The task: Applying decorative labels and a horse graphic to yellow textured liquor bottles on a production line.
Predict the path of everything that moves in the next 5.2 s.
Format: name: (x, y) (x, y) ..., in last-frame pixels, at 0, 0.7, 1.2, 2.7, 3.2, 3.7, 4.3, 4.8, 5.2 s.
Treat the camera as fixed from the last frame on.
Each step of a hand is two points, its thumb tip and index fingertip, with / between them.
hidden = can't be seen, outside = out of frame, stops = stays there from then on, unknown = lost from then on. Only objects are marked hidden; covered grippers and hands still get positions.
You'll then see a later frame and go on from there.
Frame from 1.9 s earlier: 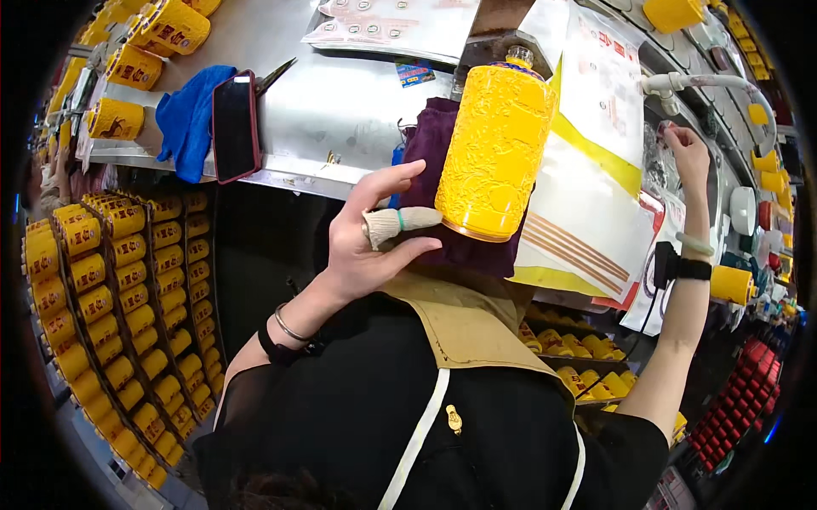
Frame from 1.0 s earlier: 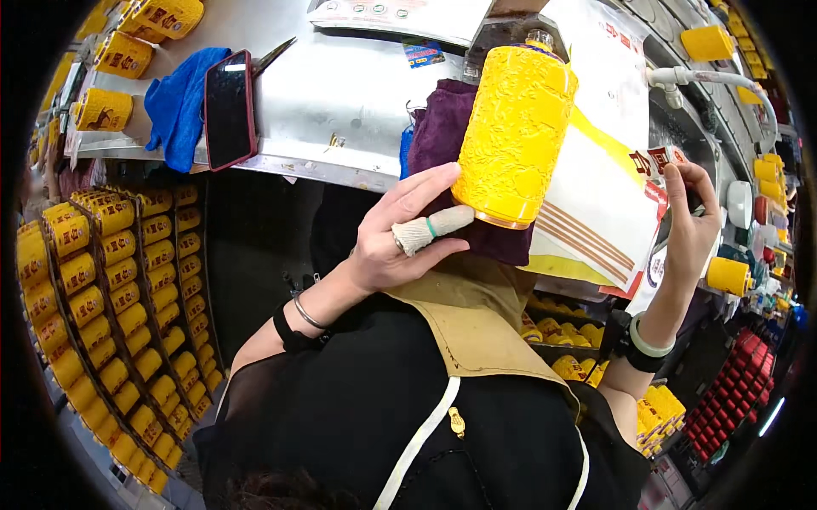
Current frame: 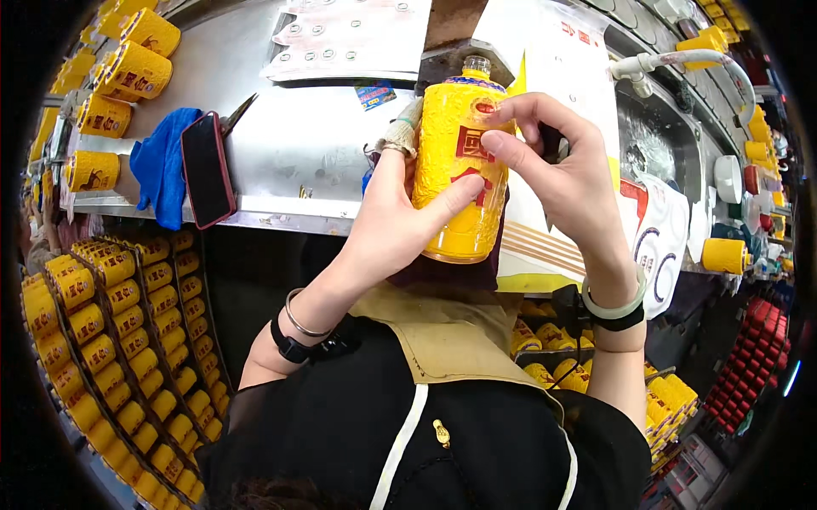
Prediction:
red Chinese character decal: (474, 154) (472, 162) (472, 161) (615, 148) (645, 118) (545, 179) (469, 156) (473, 160) (476, 161)
black squeegee with green edge: (550, 147) (539, 150) (543, 151) hidden hidden (661, 165) (542, 201) (533, 170) (532, 169)
left hand: (479, 182)/(441, 119) (481, 183)/(443, 122) (484, 185)/(445, 128) (445, 172)/(413, 116) (444, 161)/(421, 112) (434, 157)/(413, 108) (474, 191)/(432, 113) (483, 185)/(437, 118) (485, 189)/(438, 114)
right hand: (490, 142)/(493, 124) (474, 116)/(491, 90) (482, 114)/(489, 93) (616, 136)/(619, 133) (658, 119)/(656, 113) (589, 143)/(571, 136) (503, 155)/(513, 104) (482, 108)/(494, 92) (481, 109)/(491, 91)

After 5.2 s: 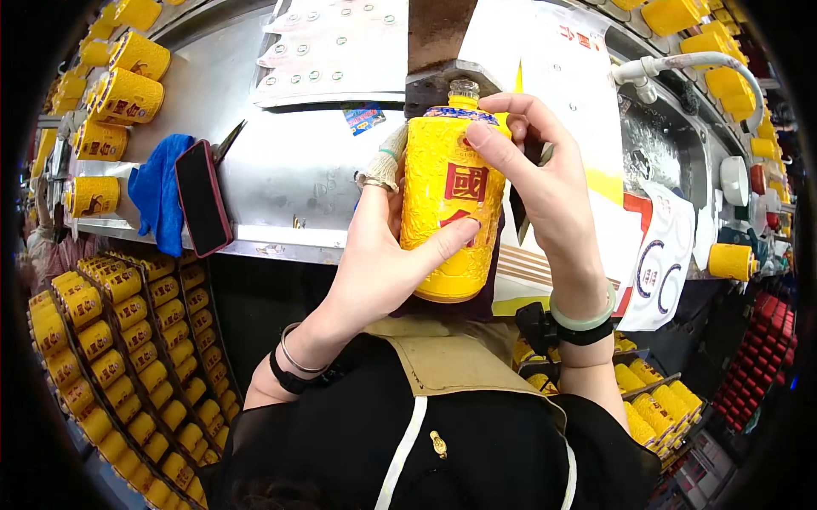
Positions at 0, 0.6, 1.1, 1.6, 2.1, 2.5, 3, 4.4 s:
black squeegee with green edge: (525, 198) (518, 227) (519, 232) (518, 226) (518, 228) (517, 227) (519, 227) (515, 234)
left hand: (473, 224)/(425, 141) (451, 175)/(416, 119) stops
right hand: (468, 137)/(480, 113) (481, 177)/(501, 128) (478, 184)/(501, 131) (475, 186)/(502, 130) (474, 185)/(502, 130) (474, 186)/(502, 130) (473, 189)/(501, 130) (487, 188)/(503, 132)

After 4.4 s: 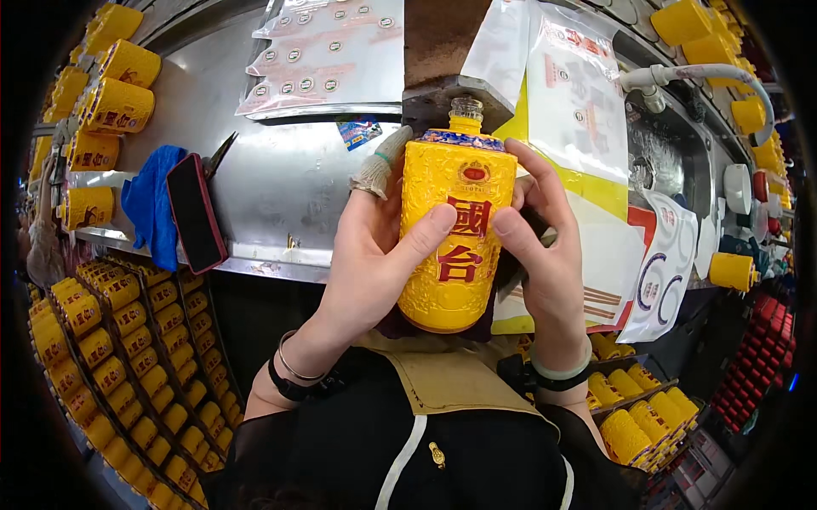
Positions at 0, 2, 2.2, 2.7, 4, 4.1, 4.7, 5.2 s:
red Chinese character decal: (466, 227) (465, 221) (463, 214) (466, 226) (471, 196) (471, 196) (464, 220) (464, 226)
black squeegee with green edge: (517, 261) (529, 251) (536, 254) (529, 255) (455, 219) (432, 361) (552, 214) (521, 115)
left hand: (453, 210)/(414, 139) (434, 244)/(408, 168) unknown
right hand: (489, 215)/(507, 150) (482, 244)/(499, 185) (503, 233)/(499, 186) (519, 233)/(514, 180) (478, 271)/(455, 270) (458, 348)/(434, 353) (560, 207)/(568, 185) (521, 175)/(505, 127)

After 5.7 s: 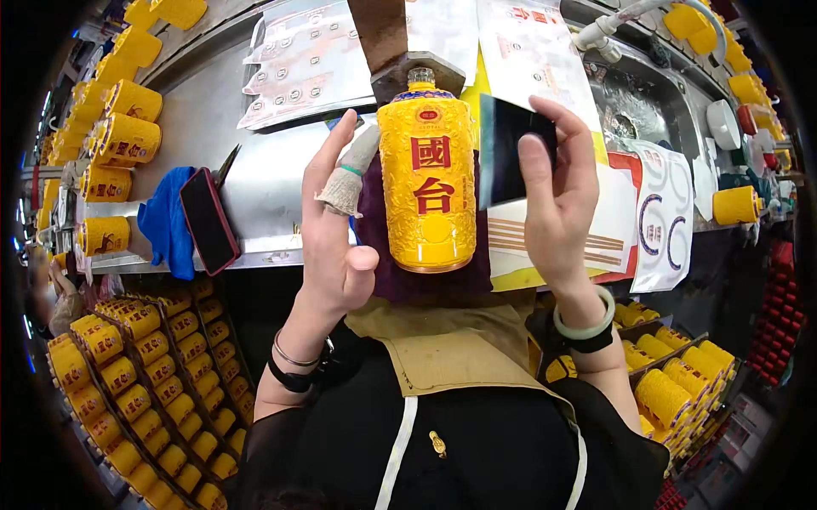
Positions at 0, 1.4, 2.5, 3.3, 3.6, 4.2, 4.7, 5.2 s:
black squeegee with green edge: (513, 152) (533, 148) (521, 227) (507, 237) (507, 238) (506, 237) (508, 237) (490, 234)
left hand: (369, 257)/(365, 133) (338, 69)/(324, 49) (425, 257)/(408, 177) (446, 261)/(385, 176) stops
right hand: (513, 146)/(518, 112) (549, 143)/(556, 120) (475, 228)/(489, 173) (459, 243)/(480, 180) stops

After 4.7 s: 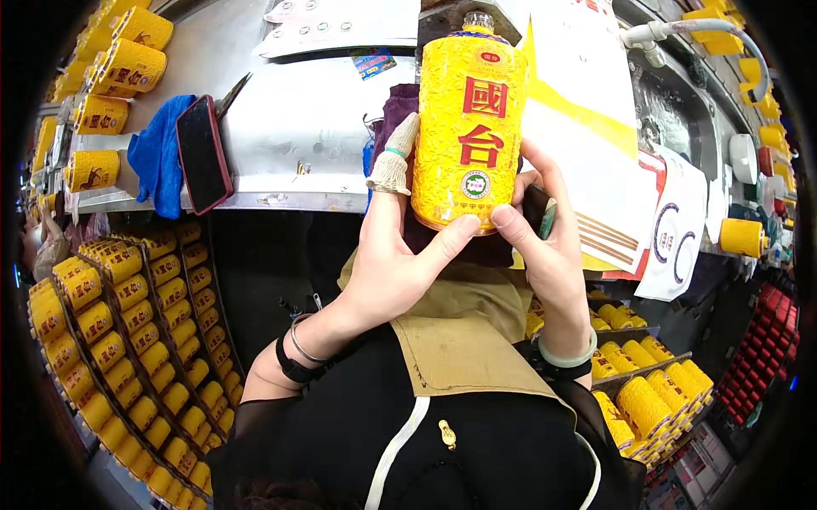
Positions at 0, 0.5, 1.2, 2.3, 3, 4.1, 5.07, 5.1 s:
red Chinese character decal: (484, 107) (482, 108) (480, 108) (476, 108) (452, 104) (476, 113) (483, 107) (484, 107)
black squeegee with green edge: (539, 212) (526, 204) (499, 188) (537, 221) (511, 240) (508, 101) (574, 173) (574, 173)
small round green-and-white emblem decal: (475, 186) (474, 186) (472, 181) (468, 185) (444, 181) (469, 186) (478, 181) (478, 181)
left hand: (471, 222)/(417, 123) (470, 219)/(415, 122) (470, 216)/(412, 126) (461, 246)/(422, 159) (416, 218)/(405, 173) (437, 222)/(389, 140) (467, 220)/(449, 126) (464, 223)/(444, 127)

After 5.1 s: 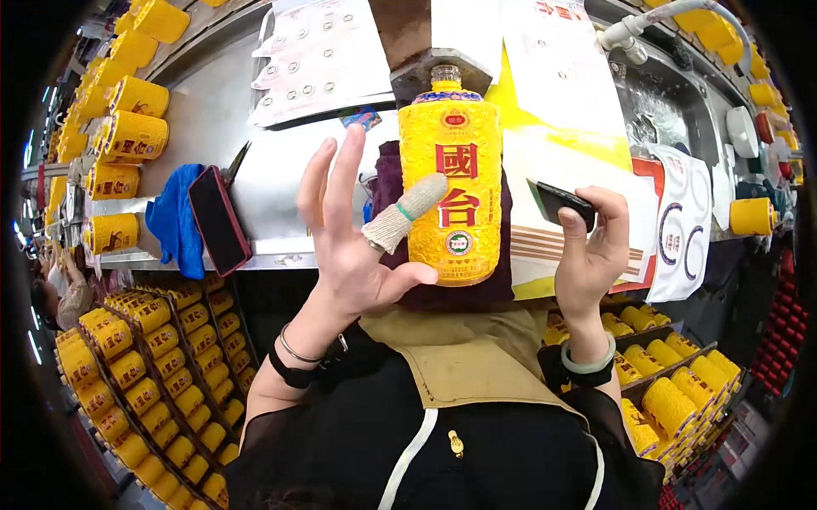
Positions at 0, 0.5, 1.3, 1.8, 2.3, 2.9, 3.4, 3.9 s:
black squeegee with green edge: (562, 205) (557, 199) (575, 161) (476, 134) (471, 176) (540, 236) (503, 253) (450, 259)
left hand: (455, 276)/(430, 184) (465, 249)/(444, 159) (454, 281)/(439, 184) (421, 283)/(386, 179) (459, 326)/(399, 223) (466, 277)/(445, 185) (451, 301)/(441, 257) (428, 254)/(401, 208)
right hand: (560, 206)/(578, 196) (557, 200)/(574, 189) (570, 166)/(593, 146) (488, 197)/(470, 179) (487, 236)/(467, 226) (549, 220)/(555, 205) (516, 226)/(524, 206) (472, 257)/(460, 228)

